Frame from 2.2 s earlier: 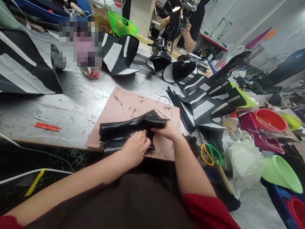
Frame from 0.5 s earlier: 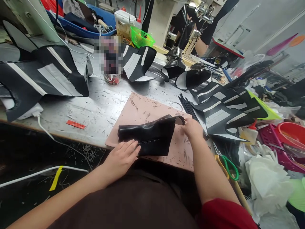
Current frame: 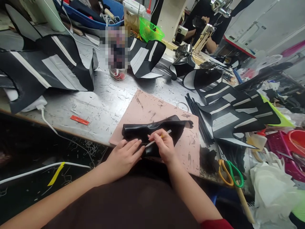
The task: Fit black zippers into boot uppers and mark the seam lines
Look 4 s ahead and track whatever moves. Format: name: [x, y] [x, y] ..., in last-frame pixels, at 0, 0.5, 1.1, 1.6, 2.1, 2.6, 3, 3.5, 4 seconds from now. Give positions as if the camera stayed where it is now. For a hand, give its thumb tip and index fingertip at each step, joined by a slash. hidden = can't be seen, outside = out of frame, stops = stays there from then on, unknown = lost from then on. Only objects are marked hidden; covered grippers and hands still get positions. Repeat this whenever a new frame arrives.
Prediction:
thin silver marking pen: [158, 138] [159, 139] [154, 142] [155, 143] [155, 144] [158, 142] stops
right hand: [156, 135]/[151, 140] [152, 137]/[152, 138] [149, 140]/[147, 144] [149, 140]/[147, 144] [150, 141]/[148, 145] [153, 139]/[150, 144] [153, 140]/[151, 144] [153, 140]/[151, 145] [153, 142]/[150, 147]

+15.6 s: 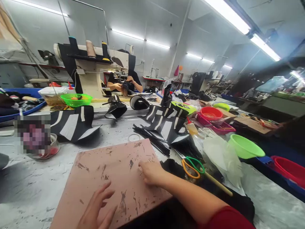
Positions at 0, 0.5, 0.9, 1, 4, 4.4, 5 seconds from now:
light green round plastic basket: [246, 146] [246, 146] [246, 146] [246, 146] [231, 108] [226, 110] [216, 115]
right hand: [147, 175]/[140, 164] [176, 144]/[176, 145] [194, 133]/[195, 133] unknown

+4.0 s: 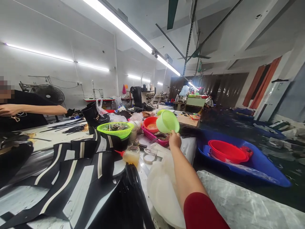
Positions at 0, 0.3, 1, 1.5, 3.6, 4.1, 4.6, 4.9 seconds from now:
light green round plastic basket: [168, 122] [165, 126] [158, 134] stops
black boot upper with white lining strips: [71, 191] [71, 191] [71, 191] [71, 191] [79, 210] [122, 175] hidden hidden

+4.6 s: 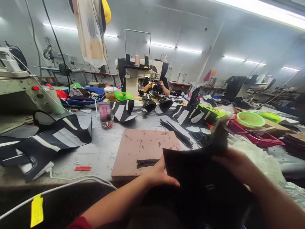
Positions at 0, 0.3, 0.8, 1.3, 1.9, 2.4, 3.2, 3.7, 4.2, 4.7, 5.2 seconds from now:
black zipper: [149, 163] [149, 163] [149, 163] [149, 163] [149, 163] [149, 163] [149, 163] [149, 163] [159, 156] stops
black boot upper with white lining strips: [203, 181] [178, 194] [172, 194] [150, 183] [155, 167] [155, 168] [157, 171] [161, 169] [165, 169] stops
left hand: [180, 187]/[173, 152] [158, 189]/[161, 186] [155, 207]/[160, 208] [141, 181]/[147, 180] [141, 170]/[145, 172] [142, 171]/[146, 172] [154, 180]/[149, 165] [157, 179]/[153, 163] [161, 185]/[161, 168] [163, 182]/[162, 167] [168, 186]/[169, 167]

